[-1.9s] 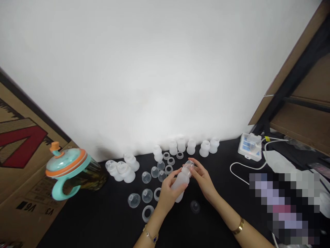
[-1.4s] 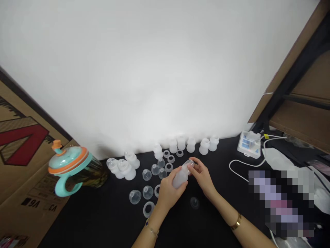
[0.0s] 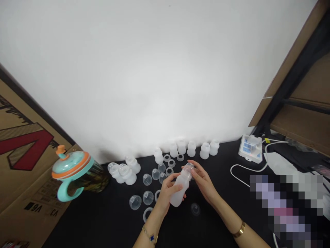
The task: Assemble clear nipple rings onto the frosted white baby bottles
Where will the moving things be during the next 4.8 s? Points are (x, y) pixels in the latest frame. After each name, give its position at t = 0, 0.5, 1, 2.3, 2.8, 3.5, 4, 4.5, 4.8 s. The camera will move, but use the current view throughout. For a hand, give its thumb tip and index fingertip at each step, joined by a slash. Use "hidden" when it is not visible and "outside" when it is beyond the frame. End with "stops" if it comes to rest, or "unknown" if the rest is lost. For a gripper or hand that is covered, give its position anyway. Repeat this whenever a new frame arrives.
left hand: (183, 184)/(182, 176) (185, 184)/(182, 174) (186, 185)/(182, 173) (185, 183)/(181, 173) (183, 181)/(178, 167) (186, 195)/(176, 166) stops
right hand: (193, 169)/(188, 161) (191, 168)/(187, 160) (190, 169)/(187, 161) (183, 179)/(188, 158) (180, 195)/(188, 160) (183, 206)/(181, 166) stops

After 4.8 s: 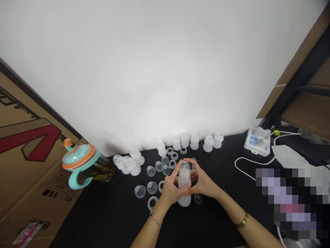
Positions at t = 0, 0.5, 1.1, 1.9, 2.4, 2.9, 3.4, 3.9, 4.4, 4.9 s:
frosted baby bottle with clear cap: (185, 183) (185, 183) (185, 183) (184, 183) (183, 183) (183, 181) (180, 178) (168, 167) (140, 160) (100, 171)
left hand: (189, 185)/(179, 161) (189, 184)/(180, 160) (190, 184)/(181, 161) (189, 184)/(180, 161) (187, 182)/(179, 159) (187, 183)/(178, 159) (183, 177)/(173, 157) (172, 167)/(155, 152) (147, 158)/(139, 154) (112, 167)/(100, 169)
right hand: (185, 195)/(183, 160) (185, 194)/(184, 161) (186, 195)/(184, 162) (185, 194)/(184, 161) (183, 192)/(183, 157) (183, 192)/(184, 157) (181, 189)/(183, 165) (183, 179)/(183, 161) (185, 173)/(185, 159) (185, 174)/(183, 161)

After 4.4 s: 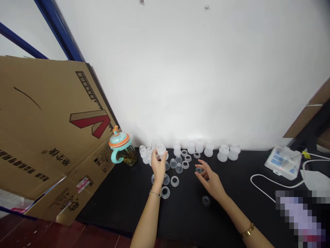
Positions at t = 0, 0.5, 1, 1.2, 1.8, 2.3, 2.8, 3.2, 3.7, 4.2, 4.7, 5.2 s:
frosted baby bottle with clear cap: (161, 152) (133, 153) (137, 155) (141, 162) (143, 162) stops
clear silicone nipple: (199, 170) (199, 170) (199, 170) (199, 170) (199, 170) (199, 170) (210, 168) (209, 163) (208, 160) (201, 158) (199, 166) (199, 166)
left hand: (166, 152)/(160, 148) (140, 152)/(132, 152) (142, 155)/(137, 154) (145, 159)/(140, 159) (145, 152)/(115, 154) (172, 157)/(172, 155) (186, 167)/(187, 166) (188, 169)/(189, 164) (188, 169)/(190, 166) (189, 170)/(190, 167) (186, 170)/(189, 168) (191, 173)/(190, 173)
right hand: (197, 173)/(198, 160) (197, 174)/(196, 162) (197, 173)/(195, 164) (198, 172)/(196, 165) (206, 166)/(204, 163) (207, 167)/(206, 166) (209, 169)/(208, 169) (208, 168)/(208, 170) (209, 167)/(209, 171) (203, 171)/(203, 176) (202, 176)/(202, 179) (202, 178)/(203, 178)

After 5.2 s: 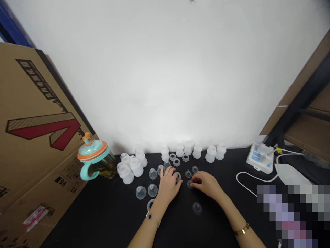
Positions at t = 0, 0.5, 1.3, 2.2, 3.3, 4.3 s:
clear silicone nipple: (190, 184) (192, 184) (198, 184) (197, 194) (194, 183) (191, 186)
left hand: (180, 180)/(179, 180) (183, 184)/(181, 184) (182, 182)/(182, 177) (183, 180)/(185, 175) stops

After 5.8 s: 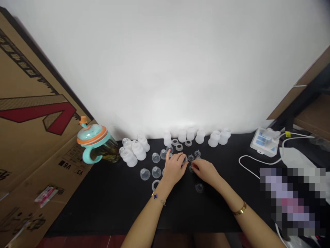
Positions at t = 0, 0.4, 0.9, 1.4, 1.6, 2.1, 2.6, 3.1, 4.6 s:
right hand: (193, 166)/(193, 168) (194, 168)/(191, 166) (194, 168)/(191, 168) (198, 166)/(193, 164) (198, 166)/(192, 165) (197, 165)/(194, 167) (198, 167)/(195, 167) (197, 167)/(194, 167) (201, 154)/(200, 152)

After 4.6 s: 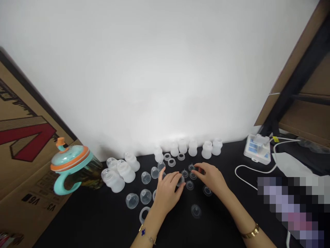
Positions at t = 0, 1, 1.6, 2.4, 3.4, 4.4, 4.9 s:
translucent screw ring: (180, 180) (181, 177) (179, 178) (178, 178) (178, 175) stops
clear silicone nipple: (191, 167) (191, 167) (191, 167) (193, 167) (201, 167) (195, 162) (189, 166)
left hand: (183, 181)/(185, 176) (182, 179)/(184, 174) (180, 179)/(182, 174) (180, 179)/(182, 175) (177, 179)/(179, 176) (178, 176)/(175, 167) (178, 179)/(177, 173)
right hand: (194, 169)/(194, 166) (195, 174)/(192, 175) (196, 174)/(195, 172) (194, 167)/(191, 167) (203, 168)/(203, 164) (199, 165)/(194, 156) (194, 170)/(188, 161)

